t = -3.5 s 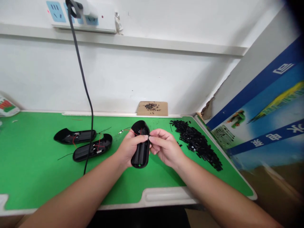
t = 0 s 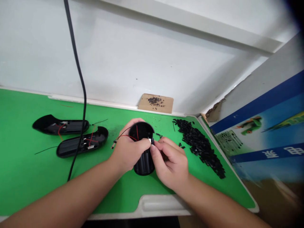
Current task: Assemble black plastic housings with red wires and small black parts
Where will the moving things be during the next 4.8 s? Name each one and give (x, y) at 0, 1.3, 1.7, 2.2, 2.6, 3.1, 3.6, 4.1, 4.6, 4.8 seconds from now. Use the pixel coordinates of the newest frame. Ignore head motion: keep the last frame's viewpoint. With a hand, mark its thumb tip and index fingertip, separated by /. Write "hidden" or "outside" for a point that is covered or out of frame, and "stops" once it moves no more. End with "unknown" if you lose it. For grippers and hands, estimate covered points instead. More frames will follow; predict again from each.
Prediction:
black plastic housing with red wires: (143, 149) (141, 152) (143, 149) (144, 151) (145, 154) (144, 153) (145, 151) (146, 155) (146, 160) (146, 161)
left hand: (147, 140)/(146, 126) (148, 142)/(145, 130) (149, 140)/(144, 126) (149, 142)/(147, 127) (152, 145)/(150, 131) (151, 144)/(150, 131) (151, 141)/(143, 125) (153, 142)/(147, 129) (155, 147)/(148, 132) (153, 147)/(146, 132)
right hand: (154, 148)/(148, 152) (153, 148)/(152, 159) (153, 146)/(154, 151) (155, 148)/(154, 154) (156, 151)/(159, 161) (153, 151)/(158, 161) (154, 149)/(162, 161) (156, 151)/(164, 165) (158, 156)/(163, 170) (156, 157)/(161, 170)

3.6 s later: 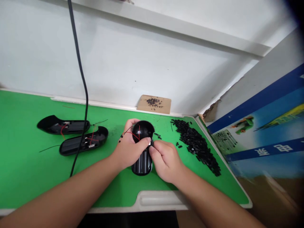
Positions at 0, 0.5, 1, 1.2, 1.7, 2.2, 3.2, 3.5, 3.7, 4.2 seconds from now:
black plastic housing with red wires: (143, 149) (143, 152) (144, 157) (144, 158) (141, 149) (143, 160) (146, 157) (145, 161) (145, 148) (147, 139)
left hand: (148, 139)/(141, 124) (151, 140)/(145, 128) (152, 145)/(146, 132) (150, 146)/(144, 131) (151, 141)/(143, 130) (159, 149)/(159, 144) (156, 139)/(153, 138) (157, 140)/(156, 146) (156, 140)/(154, 146) (154, 153)/(152, 134)
right hand: (151, 147)/(159, 158) (153, 149)/(160, 162) (155, 154)/(159, 166) (153, 154)/(158, 166) (151, 146)/(158, 159) (157, 142)/(148, 127) (160, 136)/(150, 123) (164, 142)/(149, 132) (163, 139)/(156, 127) (154, 144)/(155, 135)

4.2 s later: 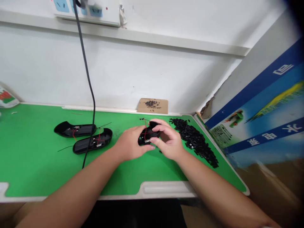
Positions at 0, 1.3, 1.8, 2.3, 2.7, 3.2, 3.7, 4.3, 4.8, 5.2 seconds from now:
black plastic housing with red wires: (146, 136) (147, 136) (145, 134) (145, 132) (143, 133) (145, 135) (145, 136) (139, 136) stops
left hand: (154, 148)/(151, 132) (149, 146)/(148, 130) (147, 142)/(144, 127) (147, 141)/(145, 126) (146, 136)/(145, 128) (149, 140)/(149, 133) (149, 141)/(150, 135) (147, 133)/(144, 130) (151, 138)/(143, 126) (151, 138)/(143, 127)
right hand: (151, 139)/(152, 132) (147, 153)/(153, 141) (147, 147)/(149, 135) (151, 139)/(153, 124) (148, 137)/(147, 140) (152, 140)/(154, 149) (151, 141)/(154, 151) (149, 137)/(145, 136) (149, 138)/(146, 126) (148, 138)/(145, 123)

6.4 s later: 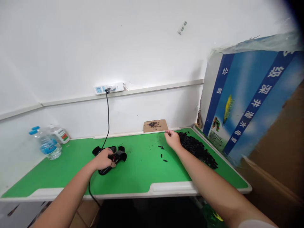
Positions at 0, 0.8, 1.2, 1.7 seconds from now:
black plastic housing with red wires: (115, 158) (101, 185) (73, 198) (91, 186)
black plastic housing with red wires: (107, 167) (110, 172) (91, 194) (103, 169)
black plastic housing with red wires: (101, 150) (101, 150) (116, 162) (148, 165)
left hand: (115, 164)/(113, 161) (102, 189)/(105, 182) (72, 210)/(81, 194) (97, 182)/(97, 177)
right hand: (166, 133)/(164, 132) (120, 147)/(121, 147) (112, 167)/(112, 163) (142, 157)/(144, 161)

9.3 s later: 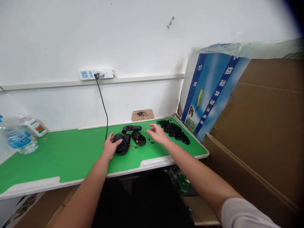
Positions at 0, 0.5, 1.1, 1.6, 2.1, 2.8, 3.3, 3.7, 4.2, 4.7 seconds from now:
black plastic housing with red wires: (120, 144) (117, 142) (112, 139) (107, 136) (104, 135) (133, 144) (141, 145) (142, 145) (140, 146) (138, 146)
left hand: (122, 139)/(115, 132) (118, 141)/(114, 132) (112, 137)/(108, 131) (105, 139)/(104, 131) (103, 137)/(103, 130) (130, 141)/(137, 132) (146, 144)/(143, 139) (144, 145)/(144, 139) (142, 143)/(141, 138) (144, 144)/(142, 141)
right hand: (145, 133)/(147, 126) (145, 140)/(147, 128) (166, 118)/(162, 121) (168, 133)/(164, 132) (165, 126)/(162, 125) (141, 127)/(135, 128) (140, 128)/(137, 130) (155, 128)/(148, 130) (152, 130)/(145, 132) (151, 130)/(145, 134)

